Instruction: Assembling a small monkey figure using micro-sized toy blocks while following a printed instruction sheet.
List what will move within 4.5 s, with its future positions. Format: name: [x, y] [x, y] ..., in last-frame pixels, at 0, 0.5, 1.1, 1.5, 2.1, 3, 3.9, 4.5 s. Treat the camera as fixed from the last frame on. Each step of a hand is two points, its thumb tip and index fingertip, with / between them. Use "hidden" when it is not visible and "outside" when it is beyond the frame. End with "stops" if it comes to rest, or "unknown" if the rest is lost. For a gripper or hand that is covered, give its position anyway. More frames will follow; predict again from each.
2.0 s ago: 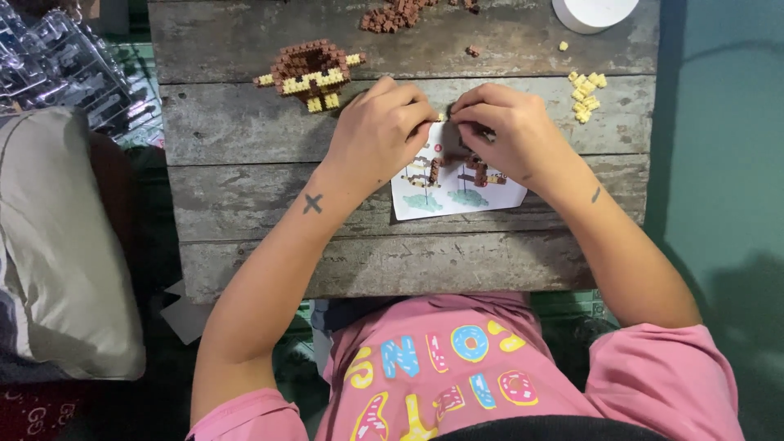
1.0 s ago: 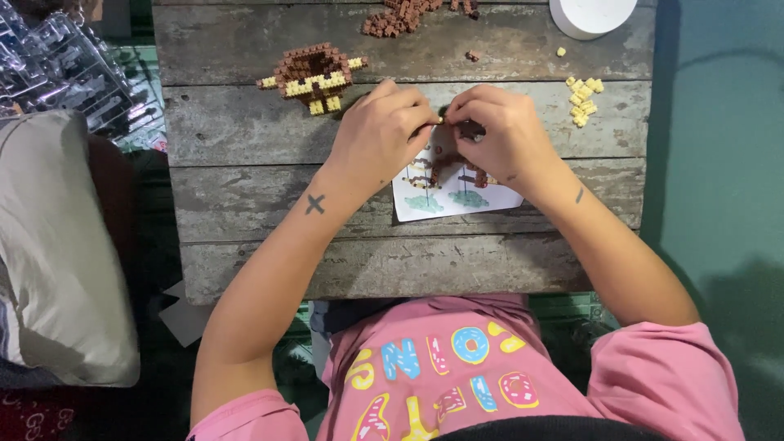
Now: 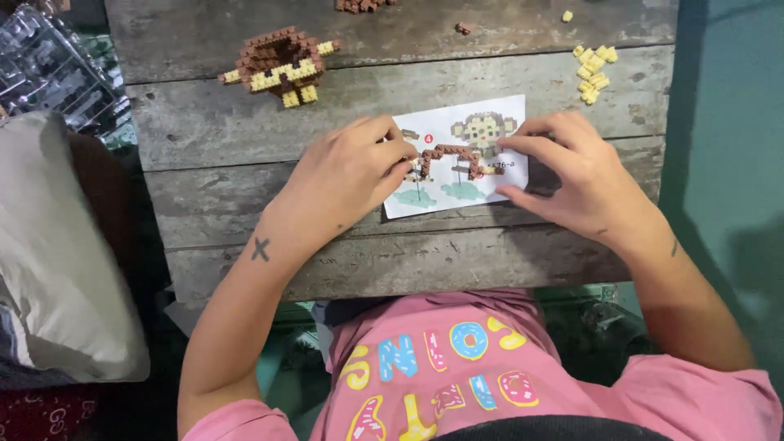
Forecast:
yellow and brown block arm piece: [421, 134] [412, 163] hidden hidden hidden hidden hidden [412, 163]
left hand: [407, 164]/[408, 161] [408, 166]/[408, 161] [412, 167]/[415, 167] [412, 166]/[414, 166] [410, 164]/[410, 167] [407, 165]/[398, 172] [385, 165]/[389, 185] [396, 173]/[398, 161]
right hand: [498, 183]/[501, 141] [476, 180]/[480, 144] [475, 176]/[476, 147] [475, 174]/[476, 147] [475, 173]/[475, 148] [476, 174]/[476, 149] [475, 173]/[473, 148] [491, 172]/[499, 161]

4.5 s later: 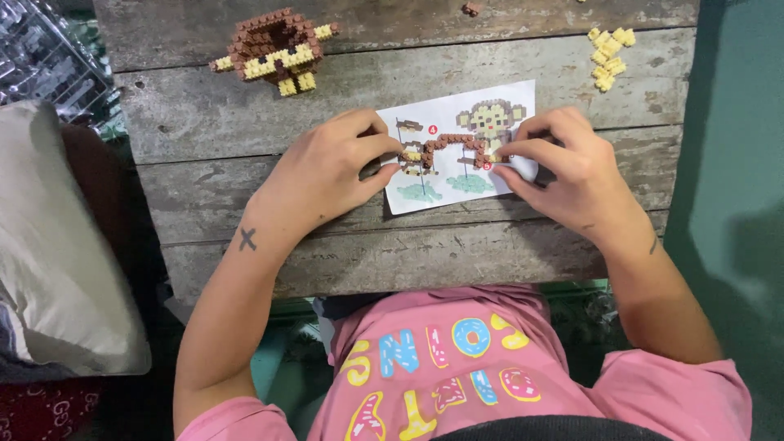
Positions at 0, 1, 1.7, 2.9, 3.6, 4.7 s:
brown arch-shaped block assembly: [454, 142] [455, 131] [454, 129] [459, 87] [461, 71] [462, 79]
yellow and brown block arm piece: [412, 156] [413, 143] [415, 141] [407, 116] stops
left hand: [396, 166]/[397, 154] [382, 135]/[398, 128] [422, 152]/[422, 112] [422, 125]/[424, 94] [428, 124]/[417, 94] [429, 124]/[425, 100]
right hand: [494, 165]/[503, 153] [500, 152]/[510, 145] [603, 58]/[608, 47] [536, 87]/[542, 100] [447, 123]/[448, 110] [442, 122]/[444, 113]

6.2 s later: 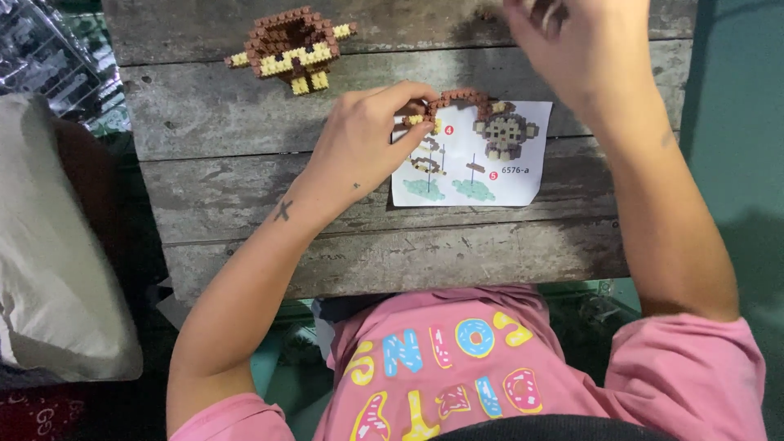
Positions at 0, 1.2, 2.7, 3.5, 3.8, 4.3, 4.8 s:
brown arch-shaped block assembly: [458, 98] [457, 101] [473, 106] [498, 116] stops
yellow and brown block arm piece: [414, 120] hidden hidden hidden hidden [433, 120] hidden
small yellow block: [436, 124] [441, 129] [446, 127] [450, 130] [451, 131] [451, 131] hidden
yellow block cluster: hidden hidden hidden [590, 43] [592, 46] [574, 37] [555, 44]
left hand: [427, 128]/[435, 99] [432, 127]/[437, 119] [438, 125]/[443, 115] [510, 96]/[518, 82] [468, 78]/[486, 68] [452, 53]/[468, 49] [486, 88]/[497, 68]
right hand: [512, 3]/[530, 7] [452, 136]/[459, 137] [602, 52]/[607, 30] [597, 47]/[604, 37] [595, 51]/[607, 41] [588, 50]/[589, 36] [554, 43]/[566, 42]

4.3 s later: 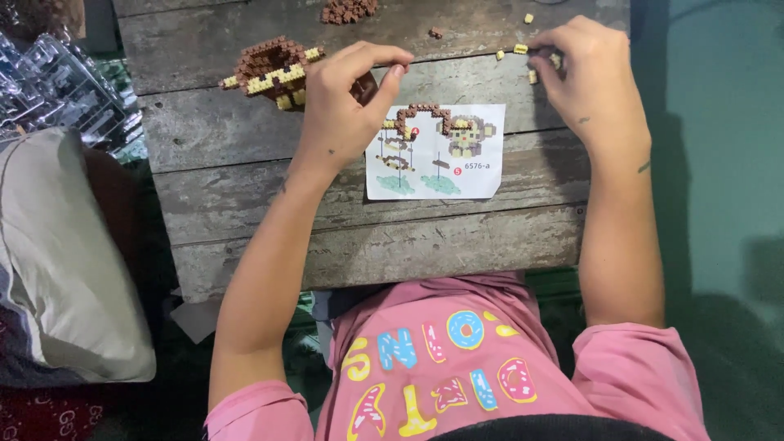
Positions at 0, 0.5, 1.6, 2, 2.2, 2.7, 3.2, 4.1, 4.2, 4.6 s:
yellow block cluster: [521, 49] [494, 55] [434, 84] [447, 99] [448, 100] [445, 103] [441, 102] [448, 94] stops
left hand: [398, 67]/[411, 63] [433, 94]/[440, 77] [435, 95]/[439, 74] [444, 111]/[412, 79] [444, 109]/[409, 80] [442, 109]/[405, 81] [439, 107]/[404, 79] [442, 103]/[444, 95] stops
right hand: [535, 59]/[533, 47] [494, 54]/[502, 52] [462, 88]/[477, 81] [454, 93]/[456, 93] [450, 100]/[455, 96] [445, 106]/[454, 98] [444, 102]/[453, 101] [446, 101]/[453, 93] stops

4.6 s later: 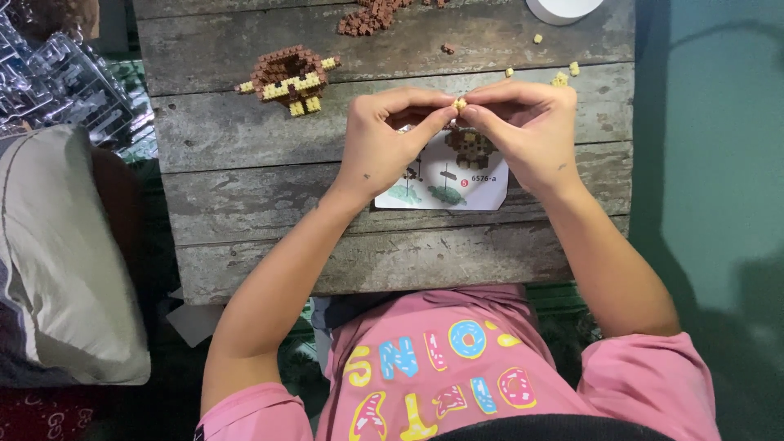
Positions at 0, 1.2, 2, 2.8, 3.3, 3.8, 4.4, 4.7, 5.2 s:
yellow block cluster: [459, 104] [447, 95] [449, 96] [463, 100] [474, 93] [475, 87] hidden hidden hidden
tiny yellow block: [538, 38] [538, 38] [538, 38] [538, 38] [553, 34] [538, 52] [498, 89] [494, 89] [491, 88]
tiny yellow block: [510, 72] [510, 72] [510, 72] [510, 72] [510, 72] [506, 75] [486, 92] stops
left hand: [455, 113]/[456, 104] [445, 105]/[449, 93] [448, 110]/[449, 91] [457, 107]/[465, 104] [490, 81]/[494, 71] [502, 81]/[511, 76] [484, 99]/[489, 79] stops
right hand: [461, 108]/[463, 102] [516, 71]/[506, 60] [523, 60]/[528, 59] [548, 40]/[546, 27] [556, 41]/[552, 35] [539, 54]/[534, 50] [492, 84]/[498, 88] stops

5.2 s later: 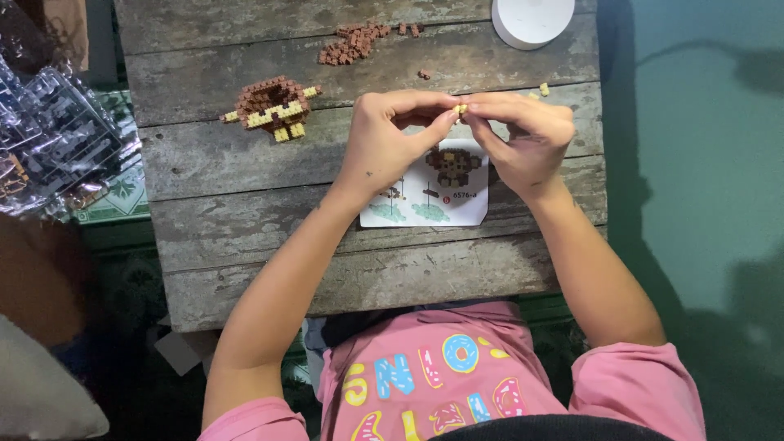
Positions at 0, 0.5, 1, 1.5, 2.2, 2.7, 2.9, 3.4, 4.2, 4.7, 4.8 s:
tiny yellow block: [462, 108] [459, 107] [460, 107] [458, 107] [472, 96] [464, 103] [463, 105] [463, 106] hidden hidden hidden
left hand: [456, 116]/[460, 98] [455, 116]/[460, 98] [457, 117]/[458, 97] [454, 114]/[461, 97] [447, 123]/[452, 105] [456, 114]/[456, 97] [456, 115]/[456, 98] [457, 116]/[457, 100] [457, 113]/[462, 99] [455, 119]/[460, 107] [453, 121]/[459, 116]
right hand: [465, 103]/[465, 109] [463, 103]/[459, 110] [464, 101]/[459, 109] [463, 107]/[456, 108] [470, 99]/[470, 91] [461, 109]/[462, 95] [460, 111]/[461, 100] [460, 111]/[460, 101] [458, 108]/[464, 99] [455, 117]/[469, 112] [458, 117]/[460, 110]

